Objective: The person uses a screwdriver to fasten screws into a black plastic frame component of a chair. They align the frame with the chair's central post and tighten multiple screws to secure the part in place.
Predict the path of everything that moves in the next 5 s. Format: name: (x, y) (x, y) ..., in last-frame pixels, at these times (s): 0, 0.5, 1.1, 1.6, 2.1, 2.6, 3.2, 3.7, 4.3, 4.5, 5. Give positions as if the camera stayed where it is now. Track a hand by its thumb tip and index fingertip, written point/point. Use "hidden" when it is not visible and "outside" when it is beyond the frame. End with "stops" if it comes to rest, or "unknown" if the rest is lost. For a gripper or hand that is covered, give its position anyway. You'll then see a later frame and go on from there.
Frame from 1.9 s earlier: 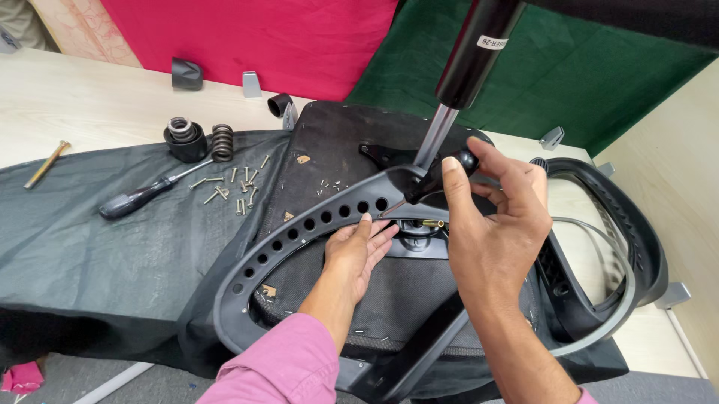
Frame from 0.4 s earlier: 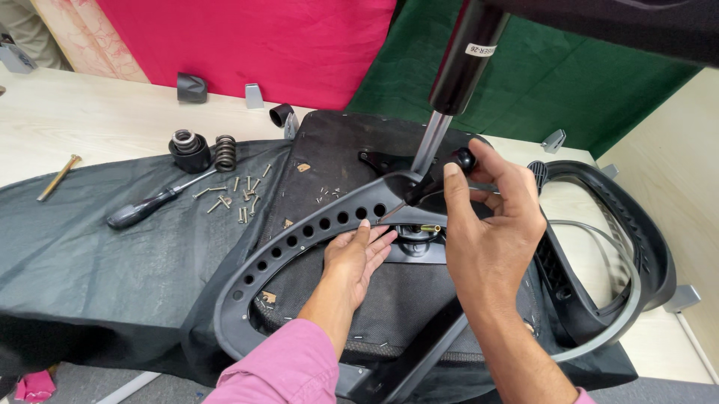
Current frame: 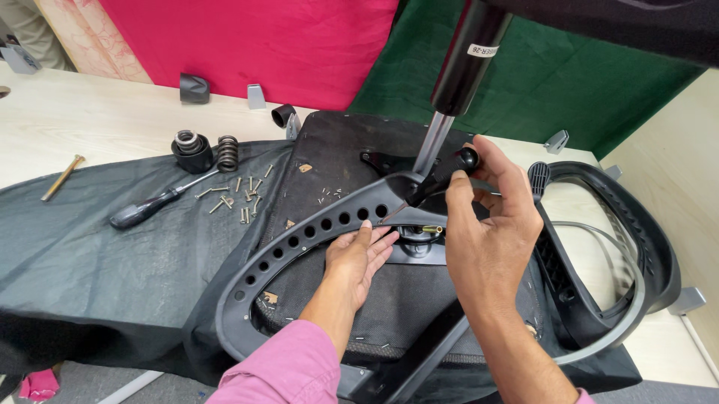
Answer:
black-handled screwdriver: (430, 183) (424, 195) (433, 189) (442, 186) (438, 190) (443, 180) (413, 166) (397, 190) (382, 237) (381, 227) (362, 208)
black plastic armrest frame with holes: (318, 226) (319, 225) (319, 224) (316, 225) (320, 224) (320, 224) (320, 224) (320, 224) (306, 238) (307, 234) (311, 224)
left hand: (363, 222)/(378, 228) (364, 222)/(378, 228) (363, 221)/(376, 227) (358, 216)/(377, 229) (359, 208)/(374, 211) (334, 177)/(341, 183) (328, 182)/(331, 186) (305, 187)/(306, 198) (273, 268)/(268, 243) (277, 258)/(279, 230) (296, 237)/(284, 230)
right hand: (457, 172)/(476, 137) (437, 178)/(467, 156) (447, 175)/(476, 146) (464, 173)/(491, 143) (470, 176)/(495, 151) (489, 167)/(519, 148) (445, 153)/(473, 140) (420, 177)/(448, 159) (403, 225)/(422, 200) (403, 216)/(424, 192) (382, 189)/(408, 170)

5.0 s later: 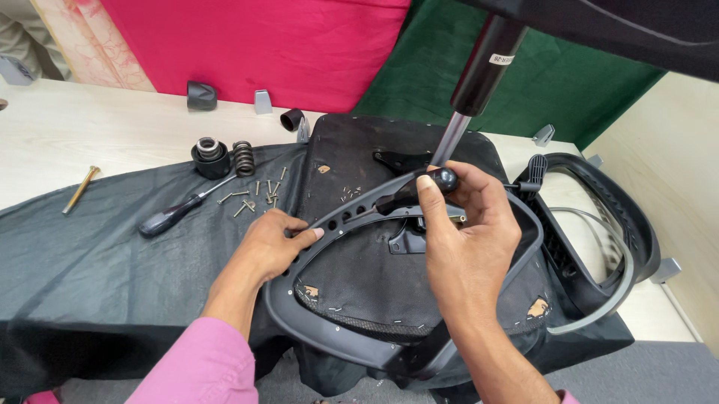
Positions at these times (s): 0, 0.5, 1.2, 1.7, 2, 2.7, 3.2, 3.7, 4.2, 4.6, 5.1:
black-handled screwdriver: (404, 198) (382, 189) (364, 183) (345, 177) (345, 175) (343, 173) (345, 174) (367, 183) (374, 185) (374, 187) (347, 183)
black plastic armrest frame with holes: (339, 219) (334, 204) (324, 202) (316, 204) (318, 204) (305, 203) (306, 201) (318, 198) (312, 197) (316, 200) (313, 206)
left hand: (321, 233)/(306, 227) (315, 211)/(312, 205) (318, 219)/(298, 197) (317, 228)/(302, 201) (322, 227)/(321, 232) (301, 208)/(330, 213) (301, 208)/(330, 213) (313, 205)/(342, 214) (322, 198)/(350, 207) (326, 200)/(355, 209) (324, 204)/(351, 212)
right hand: (424, 180)/(445, 163) (400, 169)/(422, 156) (379, 163)/(405, 154) (350, 151)/(381, 134) (357, 155)/(373, 134) (355, 148)/(381, 138) (360, 157)/(378, 147) (388, 162)/(404, 149) (404, 167)/(424, 158) (403, 168)/(423, 159) (355, 161)/(379, 154)

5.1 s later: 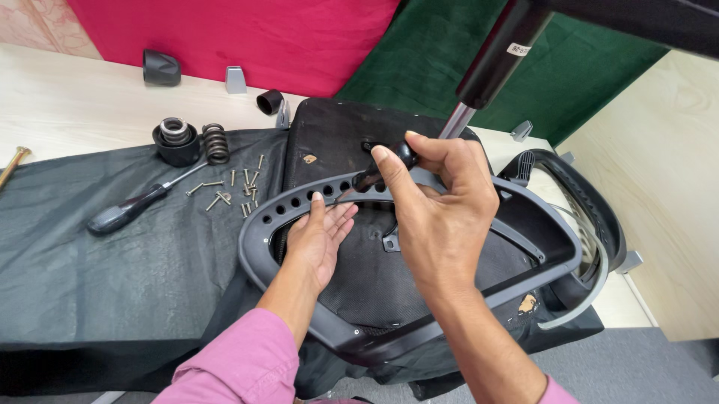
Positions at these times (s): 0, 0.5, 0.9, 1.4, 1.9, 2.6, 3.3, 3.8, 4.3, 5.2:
black-handled screwdriver: (368, 177) (374, 174) (376, 173) (363, 167) (354, 161) (355, 171) (351, 166) (352, 168) (361, 172) (360, 154)
right hand: (380, 152)/(406, 144) (394, 152)/(402, 127) (397, 152)/(415, 130) (384, 143)/(400, 118) (374, 149)/(386, 111) (377, 144)/(394, 121) (369, 142)/(387, 115) (370, 145)/(391, 120) (382, 152)/(406, 137) (387, 138)/(410, 101)

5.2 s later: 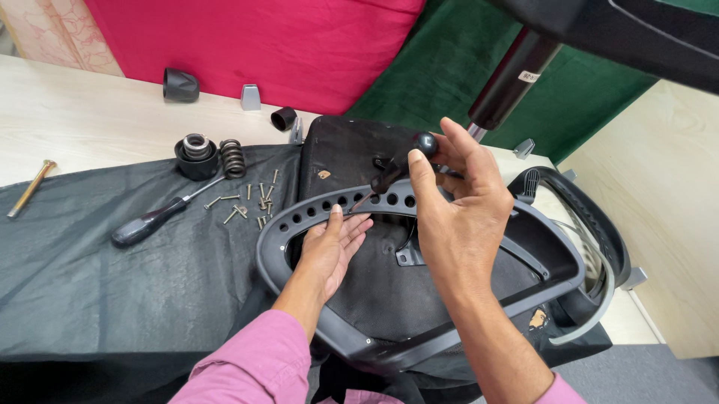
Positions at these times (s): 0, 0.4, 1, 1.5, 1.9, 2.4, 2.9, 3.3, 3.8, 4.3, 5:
black-handled screwdriver: (391, 174) (404, 170) (406, 173) (406, 179) (406, 180) (412, 178) (416, 174) (410, 172) (409, 179) (412, 171) (415, 168)
right hand: (418, 159)/(440, 125) (433, 161)/(443, 130) (425, 152)/(444, 126) (432, 152)/(434, 127) (422, 156)/(438, 131) (435, 153)/(449, 130) (446, 154)/(449, 128) (431, 154)/(440, 129) (424, 157)/(439, 134) (437, 154)/(445, 123) (436, 148)/(444, 120)

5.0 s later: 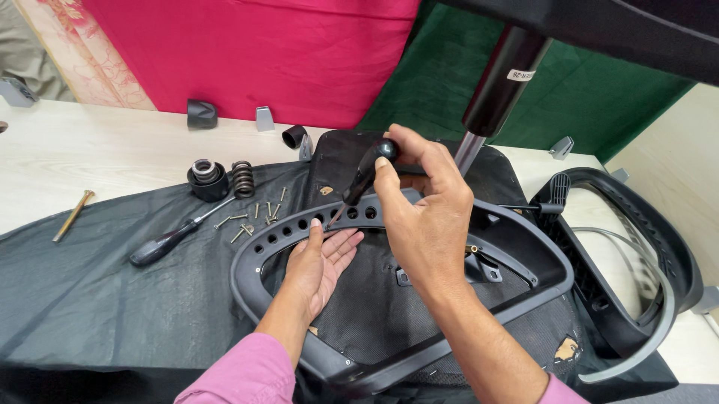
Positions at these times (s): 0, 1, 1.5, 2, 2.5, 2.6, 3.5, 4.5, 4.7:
right hand: (380, 161)/(387, 130) (374, 160)/(377, 133) (380, 165)/(380, 131) (366, 166)/(380, 141) (383, 160)/(396, 135) (384, 163)/(388, 136) (371, 166)/(387, 145) (388, 163)/(394, 136) (372, 166)/(385, 142)

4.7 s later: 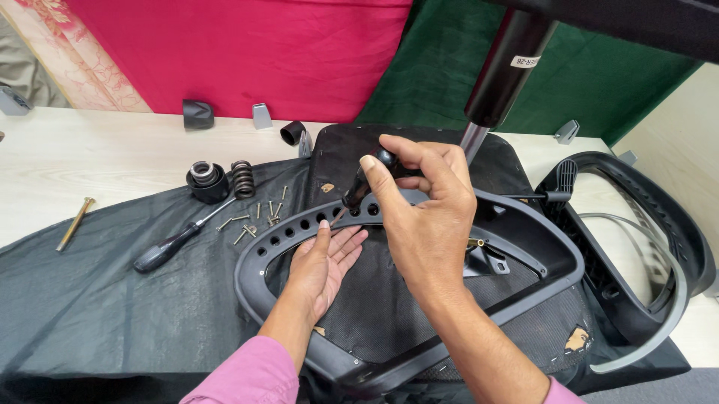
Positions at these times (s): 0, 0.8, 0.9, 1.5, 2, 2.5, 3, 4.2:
black-handled screwdriver: (357, 192) (358, 189) (363, 182) (361, 191) (364, 188) (370, 180) (368, 183) (361, 186)
right hand: (370, 162)/(383, 137) (369, 162)/(384, 131) (384, 163)/(398, 127) (369, 170)/(393, 137) (377, 167)/(390, 133) (396, 161)/(415, 116) (384, 170)/(395, 128) (373, 169)/(389, 135)

